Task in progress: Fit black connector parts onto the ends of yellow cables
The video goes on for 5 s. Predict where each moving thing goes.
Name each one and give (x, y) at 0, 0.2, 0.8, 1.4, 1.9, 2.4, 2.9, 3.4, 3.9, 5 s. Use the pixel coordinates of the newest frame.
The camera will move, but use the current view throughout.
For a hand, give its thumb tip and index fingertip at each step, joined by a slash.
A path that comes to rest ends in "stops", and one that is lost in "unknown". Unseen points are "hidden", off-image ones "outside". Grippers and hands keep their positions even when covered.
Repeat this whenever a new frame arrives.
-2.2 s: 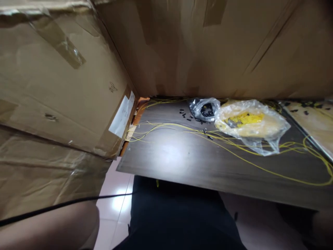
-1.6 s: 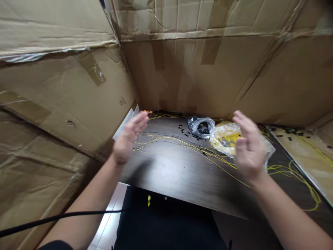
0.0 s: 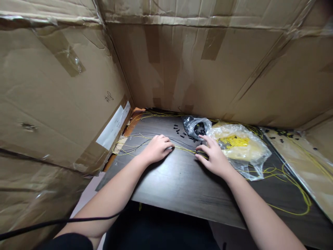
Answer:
bundle of yellow cables: (185, 149) (183, 148) (174, 141) (172, 141) (173, 141) (164, 140) (155, 142) (152, 148) (148, 151) (142, 157)
left hand: (173, 150)/(174, 149) (165, 152)/(166, 147) (142, 166)/(139, 151) (141, 166)/(140, 152) unknown
right hand: (198, 154)/(198, 151) (197, 156)/(197, 156) (183, 155)/(183, 152) (169, 142)/(167, 141) (173, 139)/(174, 142) (160, 139)/(158, 137) (152, 143)/(153, 143) (146, 153)/(150, 149) (144, 159)/(146, 149) (145, 153)/(143, 147)

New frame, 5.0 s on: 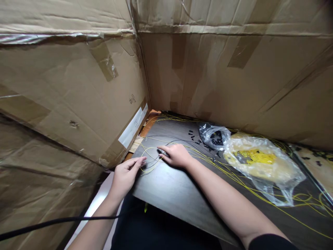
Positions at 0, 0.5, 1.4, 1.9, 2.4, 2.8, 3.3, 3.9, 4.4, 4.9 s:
thin yellow cable: hidden hidden hidden hidden hidden hidden hidden hidden (154, 132) (162, 132)
bundle of yellow cables: (158, 158) (158, 157) (162, 156) (165, 154) (166, 151) (168, 148) (167, 148) (167, 147) (167, 148) (176, 146)
left hand: (142, 160)/(144, 159) (131, 157)/(137, 159) (135, 159)/(139, 158) (135, 159)/(139, 158) (135, 158)/(138, 156) (140, 151)/(143, 149) (142, 149)/(145, 148) (155, 150)/(155, 140) (161, 132)/(163, 135) (161, 126)/(163, 129)
right hand: (160, 155)/(158, 148) (158, 154)/(163, 155) (164, 148)/(167, 145) (168, 147)/(170, 147) (169, 144)/(169, 144) (174, 140)/(173, 140) (172, 141)/(171, 141) (171, 141)/(170, 142) (169, 146)/(171, 139) (175, 165)/(170, 158)

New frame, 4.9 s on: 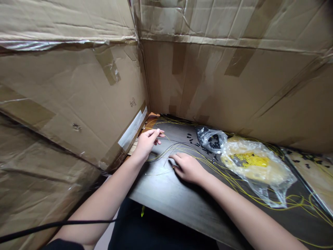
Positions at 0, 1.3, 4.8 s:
thin yellow cable: (162, 135) (191, 133) (224, 168)
bundle of yellow cables: (176, 149) (242, 186) (242, 186)
left hand: (162, 129)/(164, 132) (163, 165)/(168, 156) (190, 144)/(190, 155)
right hand: (175, 168)/(170, 161) (191, 136)/(189, 140) (315, 167)/(327, 164)

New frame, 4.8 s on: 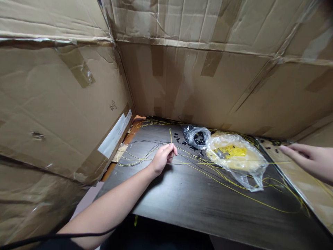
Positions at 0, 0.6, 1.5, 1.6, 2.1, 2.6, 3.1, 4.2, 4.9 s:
thin yellow cable: (208, 163) (191, 155) (188, 166) (188, 168) (189, 170) (191, 174) (187, 183) (185, 179) (186, 164)
left hand: (174, 144)/(175, 155) (189, 167)/(185, 176) (189, 161)/(191, 160) (190, 162)/(190, 163) (190, 162)/(187, 163) (190, 163)/(187, 165) (187, 155)/(182, 157) (190, 162)/(192, 168) (175, 144)/(175, 148)
right hand: (280, 152)/(288, 149) (187, 156)/(183, 159) (187, 163)/(186, 170) (186, 163)/(186, 170) (186, 165)/(184, 170) (186, 167)/(184, 171) (179, 181)/(179, 184) (178, 178)/(178, 185) (188, 164)/(187, 170)

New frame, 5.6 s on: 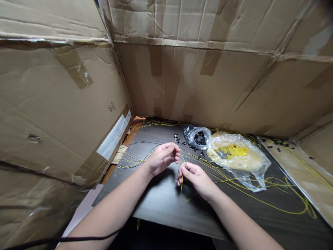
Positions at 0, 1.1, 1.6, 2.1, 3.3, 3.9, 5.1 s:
thin yellow cable: (183, 164) (192, 148) (220, 148) (221, 156) (199, 158) (196, 159) (196, 158)
left hand: (176, 146)/(179, 152) (161, 133)/(165, 136) (152, 128)/(155, 129) (154, 135)/(151, 135) (201, 161)/(198, 164) (195, 165)/(196, 160) (194, 158)/(192, 160)
right hand: (182, 167)/(181, 177) (213, 154)/(214, 163) (299, 157)/(295, 156) unknown

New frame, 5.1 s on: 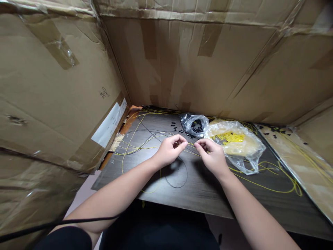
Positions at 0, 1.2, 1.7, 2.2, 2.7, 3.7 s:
left hand: (189, 144)/(187, 146) (190, 148)/(189, 152) (189, 146)/(188, 150) (189, 148)/(188, 151) (190, 147)/(187, 151) (190, 152)/(191, 153)

